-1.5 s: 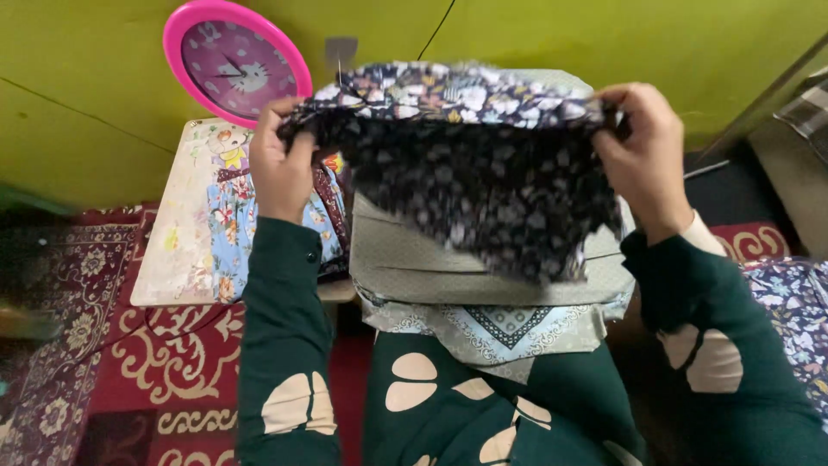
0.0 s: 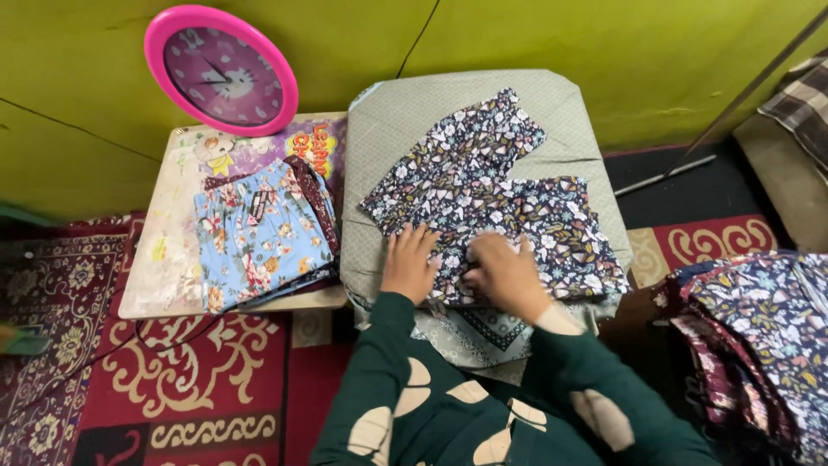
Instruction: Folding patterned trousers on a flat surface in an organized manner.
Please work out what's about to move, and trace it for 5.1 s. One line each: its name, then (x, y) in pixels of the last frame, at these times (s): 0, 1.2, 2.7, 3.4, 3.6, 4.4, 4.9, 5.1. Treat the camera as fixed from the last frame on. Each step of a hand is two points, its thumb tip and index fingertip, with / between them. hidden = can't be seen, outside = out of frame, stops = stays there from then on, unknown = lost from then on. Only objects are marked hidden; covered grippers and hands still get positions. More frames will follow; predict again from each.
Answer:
dark navy floral trousers: (485, 214) (477, 216) (476, 239) (476, 259) (473, 259) (465, 257) stops
left hand: (434, 261)/(437, 234) (441, 267)/(430, 238) (387, 288)/(397, 290) (430, 261)/(404, 228) (430, 264)/(404, 225) (435, 271)/(397, 223) stops
right hand: (466, 274)/(469, 241) (539, 220)/(561, 194) (563, 317)/(561, 314) (580, 218)/(596, 212) (560, 219)/(576, 196) (466, 217)/(481, 181) (481, 185)/(495, 161) (452, 207)/(475, 179)

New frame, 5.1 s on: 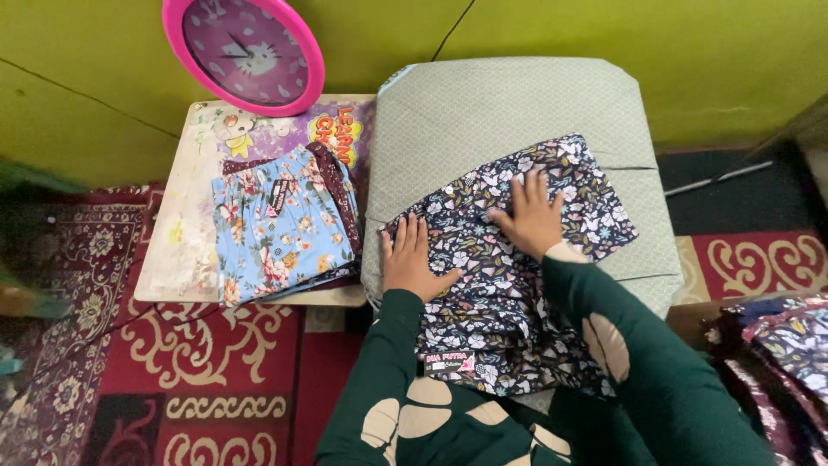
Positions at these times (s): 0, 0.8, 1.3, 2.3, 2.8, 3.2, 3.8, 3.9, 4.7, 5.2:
dark navy floral trousers: (494, 263) (503, 267) (504, 268) (502, 243) (502, 244) (504, 250) (493, 248) (491, 247) (498, 257) (533, 228)
left hand: (459, 275)/(423, 220) (414, 294)/(390, 278) (409, 300)/(388, 294) (393, 264)/(383, 265) (390, 260)/(390, 257) (372, 268)/(371, 263) (362, 287)/(359, 281) (361, 284)/(361, 281) (361, 270)/(345, 242) (369, 188)/(378, 171)
right hand: (485, 207)/(512, 176) (586, 336)/(591, 328) (627, 379)/(613, 344) (596, 253)/(597, 235) (603, 240)/(610, 235) (663, 312)/(661, 306) (591, 213)/(593, 208) (578, 209)/(580, 205) (604, 210)/(598, 207) (728, 164)/(713, 159)

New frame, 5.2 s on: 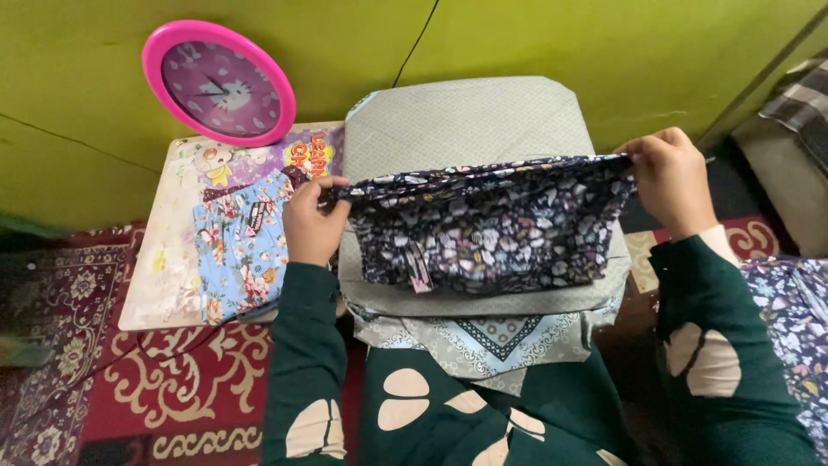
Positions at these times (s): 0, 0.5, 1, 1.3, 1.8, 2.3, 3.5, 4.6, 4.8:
dark navy floral trousers: (485, 224) (483, 217) (489, 239) (488, 249) stops
left hand: (339, 202)/(346, 186) (363, 272)/(373, 256) (378, 307)/(387, 300) (383, 302)/(397, 289) (458, 299)/(431, 240) (464, 306)/(424, 241) (463, 297)/(424, 241) (450, 277)/(417, 234) (449, 280)/(421, 241)
right hand: (644, 158)/(632, 155) (606, 244)/(597, 245) (621, 273)/(613, 269) (606, 280)/(599, 276) (513, 266)/(530, 232) (437, 278)/(435, 233) (568, 305)/(572, 286) (467, 276)/(459, 268) (490, 269)/(505, 234)

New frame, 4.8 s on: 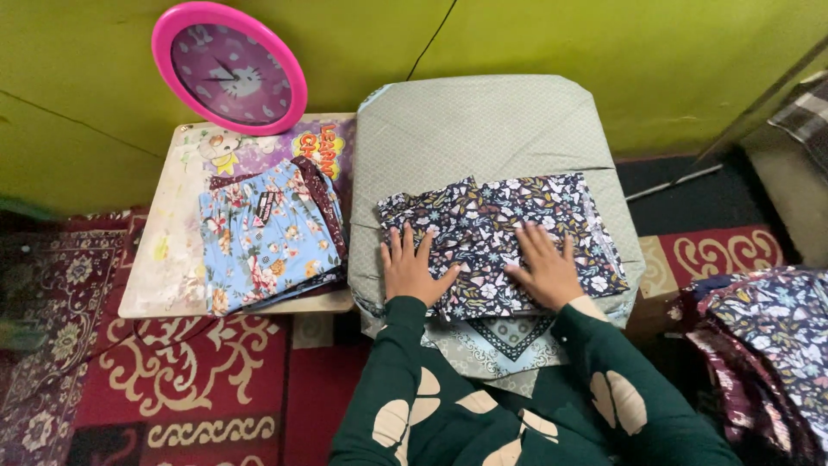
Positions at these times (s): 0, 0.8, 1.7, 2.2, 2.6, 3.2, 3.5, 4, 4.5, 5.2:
left hand: (458, 273)/(430, 232) (457, 268)/(429, 230) (442, 255)/(421, 227) (440, 262)/(397, 224) (469, 275)/(430, 224) (467, 278)/(433, 231) (467, 275)/(432, 231) (467, 278)/(433, 231) (447, 292)/(436, 231) (417, 316)/(412, 298)
right hand: (500, 263)/(515, 228) (517, 200)/(536, 173) (437, 297)/(448, 248) (485, 238)/(477, 236) (679, 246)/(680, 227) (506, 266)/(530, 228) (502, 245)/(528, 213) (522, 201)/(545, 173) (433, 296)/(441, 242) (516, 299)/(535, 255)

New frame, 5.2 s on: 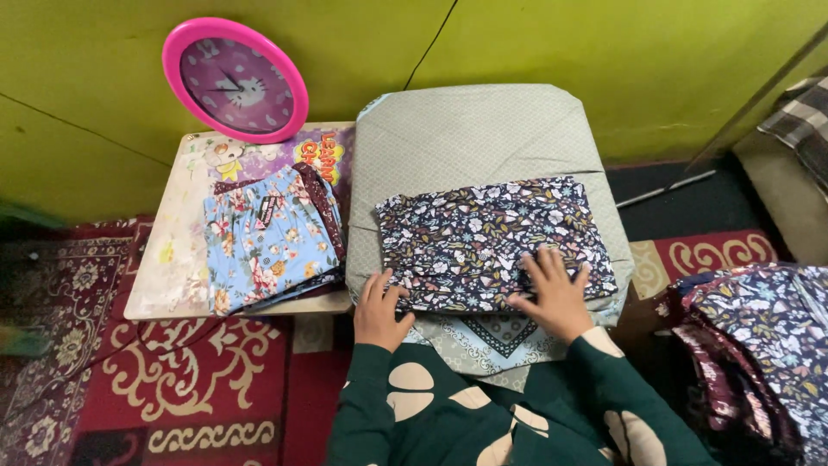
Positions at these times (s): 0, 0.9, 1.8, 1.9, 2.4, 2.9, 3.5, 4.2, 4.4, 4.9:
dark navy floral trousers: (494, 245) (501, 275) (488, 251) (488, 251) (488, 251) (488, 251) (488, 251) (490, 249) (489, 249) (482, 255)
left hand: (409, 316)/(403, 298) (381, 266)/(373, 255) (443, 270)/(426, 235) (444, 268)/(425, 236) (443, 269)/(424, 237) (444, 268)/(425, 236) (443, 268)/(425, 237) (424, 254)/(401, 223) (412, 261)/(381, 225) (441, 268)/(414, 235)
right hand: (504, 298)/(523, 255) (649, 273)/(646, 282) (438, 300)/(443, 255) (455, 297)/(462, 248) (463, 274)/(480, 229) (523, 214)/(544, 185) (515, 319)/(526, 264) (579, 281)/(574, 278) (494, 255)/(483, 256) (479, 287)/(488, 246)

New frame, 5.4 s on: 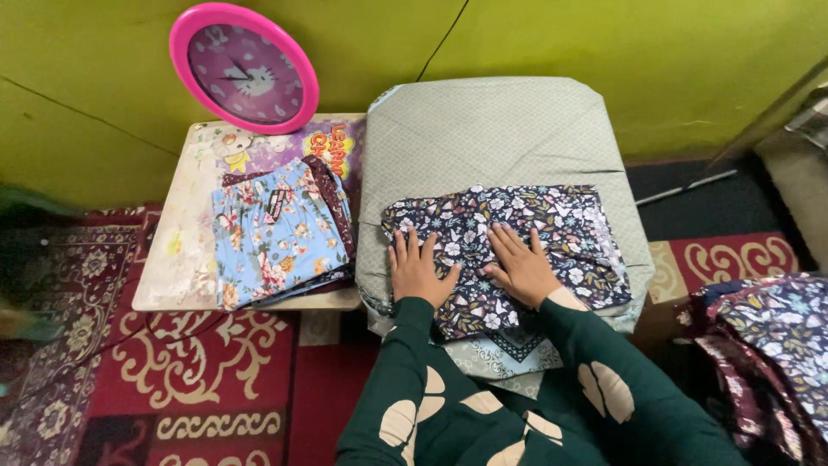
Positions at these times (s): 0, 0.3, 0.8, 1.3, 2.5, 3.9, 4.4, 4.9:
left hand: (457, 268)/(433, 236) (457, 268)/(434, 236) (456, 268)/(432, 237) (453, 269)/(433, 237) (468, 268)/(435, 226) (469, 271)/(440, 235) (470, 270)/(439, 236) (425, 225)/(415, 194)
right hand: (482, 268)/(486, 232) (526, 215)/(543, 188) (497, 297)/(515, 248) (470, 296)/(493, 246) (639, 252)/(626, 236) (537, 212)/(566, 186) (514, 290)/(534, 245) (550, 273)/(571, 239)

